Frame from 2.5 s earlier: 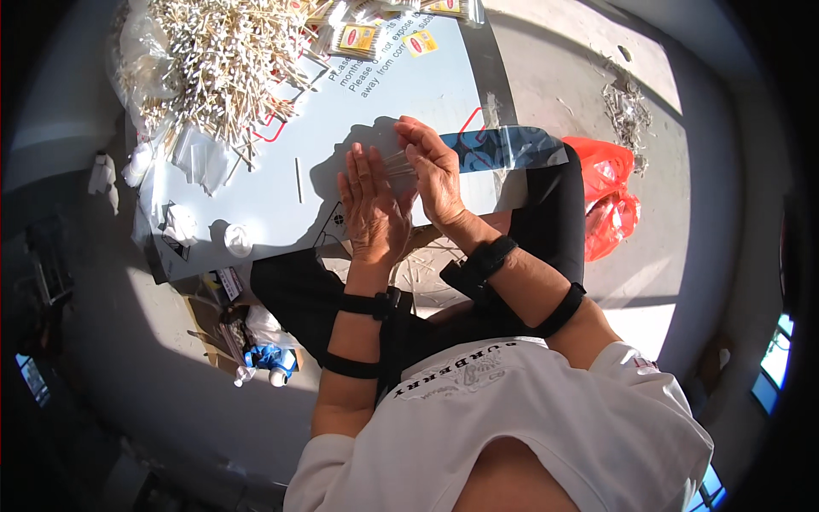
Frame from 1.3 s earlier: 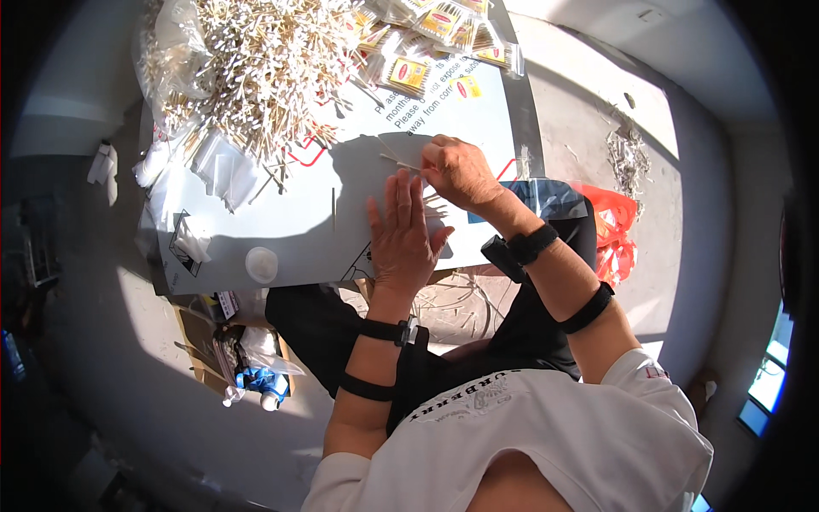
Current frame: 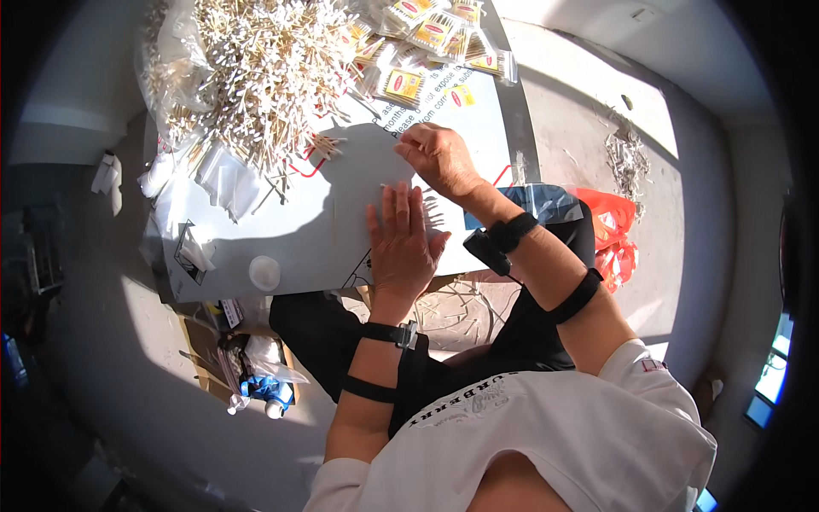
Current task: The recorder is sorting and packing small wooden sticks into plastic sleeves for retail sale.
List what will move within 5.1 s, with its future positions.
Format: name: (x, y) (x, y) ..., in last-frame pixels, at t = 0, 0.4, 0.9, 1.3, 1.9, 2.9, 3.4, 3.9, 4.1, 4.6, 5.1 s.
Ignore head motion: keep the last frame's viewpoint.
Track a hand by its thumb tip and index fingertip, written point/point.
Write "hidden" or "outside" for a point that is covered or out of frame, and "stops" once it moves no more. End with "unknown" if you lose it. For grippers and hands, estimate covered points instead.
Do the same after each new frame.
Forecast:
bunch of wooden cotton swabs: (429, 212) (428, 212) (427, 211) (426, 218) (426, 214) (425, 211) (424, 185) (427, 203) (413, 204) (415, 206) (434, 205)
left hand: (443, 234)/(411, 189) (444, 236)/(413, 191) (444, 230)/(412, 187) (443, 231)/(411, 188) (443, 232)/(409, 186) (445, 237)/(409, 187) (447, 208)/(412, 160) (409, 204)/(394, 169) (367, 197)/(373, 173) (365, 163)/(372, 156) (430, 210)/(415, 172)
right hand: (398, 153)/(403, 145) (358, 115)/(368, 114) (414, 160)/(420, 154) (416, 173)/(417, 162) (416, 178)/(417, 174) (373, 124)/(379, 123) (440, 167)/(435, 160) (455, 199)/(451, 179) (445, 192)/(442, 170) (451, 199)/(450, 179) (471, 201)/(467, 175)

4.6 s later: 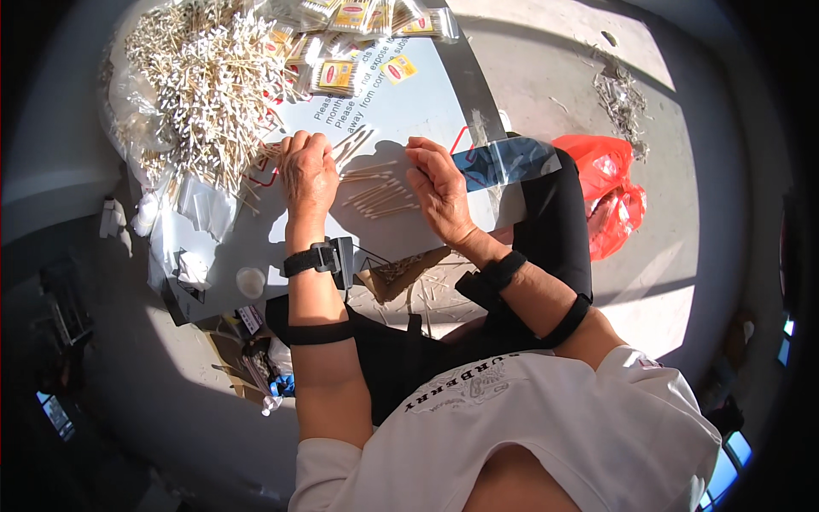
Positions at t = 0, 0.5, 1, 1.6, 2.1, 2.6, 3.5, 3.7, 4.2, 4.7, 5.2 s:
bunch of wooden cotton swabs: (376, 189) (394, 185) (388, 195) (384, 190) (389, 189) (403, 184) stops
left hand: (324, 157)/(328, 149) (393, 190)/(370, 155) (353, 202)/(361, 177) (348, 171)/(350, 165) (374, 180)/(357, 153) (425, 207)/(384, 162) (429, 222)/(380, 172) stops
right hand: (413, 174)/(407, 154) (431, 173)/(423, 147) (416, 151)/(410, 132) (426, 167)/(418, 152) (408, 167)/(401, 145) (417, 178)/(413, 170) (428, 178)/(424, 170) (428, 203)/(425, 195) (426, 206)/(425, 202) (425, 205)/(420, 199) (419, 192)/(415, 185)

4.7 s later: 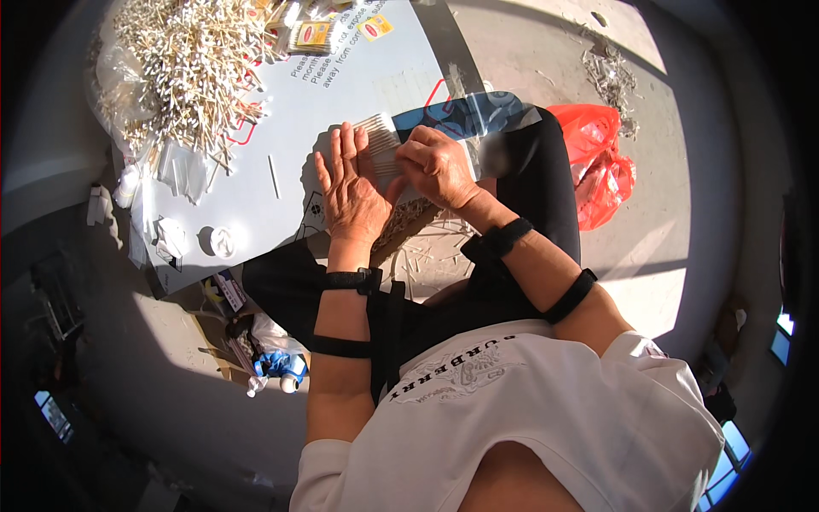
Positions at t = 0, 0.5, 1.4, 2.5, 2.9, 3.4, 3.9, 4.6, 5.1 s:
bunch of wooden cotton swabs: (379, 145) (381, 146) (382, 145) (388, 149) (431, 120) (432, 125) (431, 128) (430, 128) (438, 126)
right hand: (403, 160)/(398, 153) (396, 146)/(393, 140) (392, 133)/(387, 127) (415, 132)/(404, 113) (449, 109)/(442, 87) (449, 100)/(440, 81) (441, 153)/(427, 115) (446, 152)/(433, 122) (455, 130)/(452, 110)

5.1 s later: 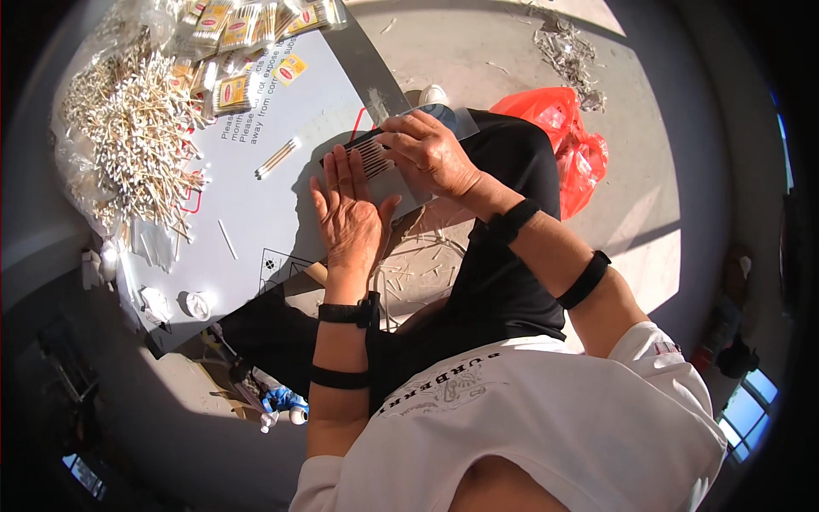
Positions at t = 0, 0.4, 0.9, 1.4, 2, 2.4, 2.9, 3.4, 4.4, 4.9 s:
bunch of wooden cotton swabs: (371, 157) (374, 153) (387, 143) (404, 137) (406, 135) (409, 134) (414, 132) (406, 133) stops
bunch of wooden cotton swabs: (278, 157) (278, 157) (278, 157) (278, 157) (278, 157) (278, 157) (278, 157) (278, 157) (291, 204) (295, 191)
clear plastic sleeve: (450, 120) (448, 119) (444, 125) (434, 129) (425, 125) (428, 125) stops
left hand: (395, 196)/(349, 153) (403, 189)/(354, 147) (419, 183)/(369, 137) (430, 169)/(389, 125) (372, 142)/(336, 120) (376, 141)/(340, 119) (424, 170)/(384, 123) (348, 169)/(320, 133) (300, 209)/(292, 206) (318, 191)/(269, 168)
right hand: (388, 158)/(380, 138) (405, 149)/(413, 151) (408, 142)/(419, 141) (413, 131)/(415, 129) (419, 123)/(428, 128) (415, 127)/(425, 134) (417, 144)/(419, 144) (461, 109)/(468, 101) (234, 160)/(233, 153) (295, 143)/(295, 147)

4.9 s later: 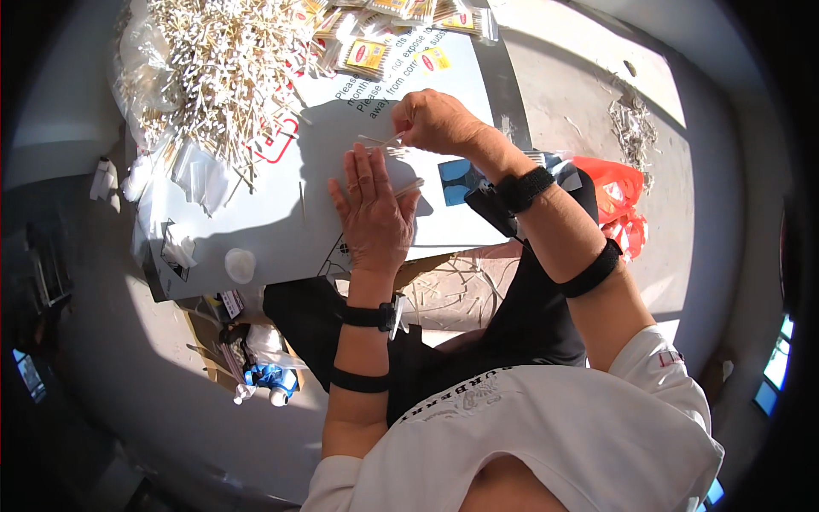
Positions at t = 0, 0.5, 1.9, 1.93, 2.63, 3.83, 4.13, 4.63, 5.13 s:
bunch of wooden cotton swabs: (401, 183) (386, 164) (401, 168) (402, 170) (402, 179) (400, 184) (408, 184) stops
left hand: (412, 190)/(375, 148) (408, 191)/(374, 162) (403, 199)/(384, 149) (404, 202)/(386, 152) (352, 167)/(336, 138) (379, 178)/(345, 148) (406, 202)/(370, 158) unknown
right hand: (407, 134)/(405, 137) (405, 158)/(411, 148) (415, 156)/(404, 134) (416, 158)/(405, 137) (423, 146)/(413, 127) (416, 166)/(406, 138) (431, 170)/(426, 156) (425, 194)/(424, 187) (423, 184)/(421, 175)

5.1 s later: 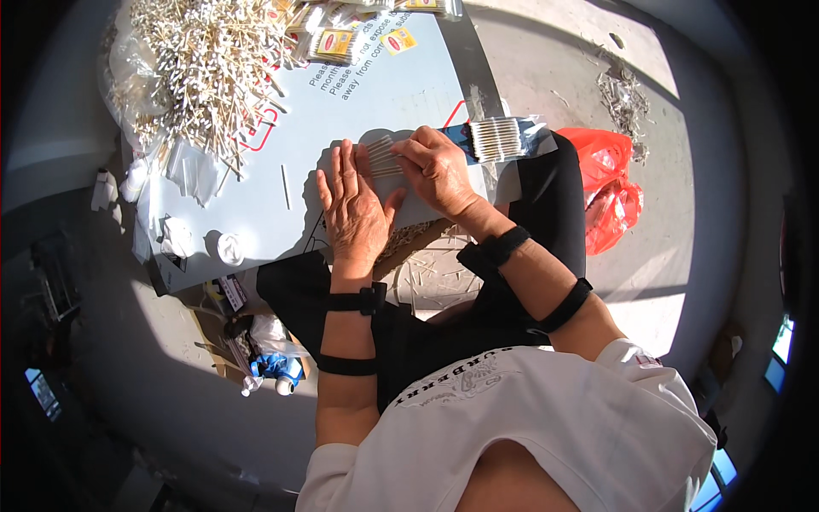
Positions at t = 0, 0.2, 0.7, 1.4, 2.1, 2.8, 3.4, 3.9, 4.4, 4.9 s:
left hand: (400, 190)/(357, 145) (400, 189)/(357, 145) (402, 188)/(359, 145) (400, 188)/(358, 144) (401, 189)/(359, 145) (404, 189)/(360, 149) (408, 190)/(362, 146) (411, 196)/(375, 151) (413, 190)/(363, 143) (408, 188)/(361, 145)
right hand: (400, 159)/(397, 150) (398, 161)/(397, 153) (394, 147)/(390, 138) (403, 172)/(400, 164) (399, 154)/(394, 144) (351, 128)/(355, 123) (355, 113)/(360, 112) (271, 119)/(275, 106) (339, 105)/(348, 100) (383, 126)/(388, 122)

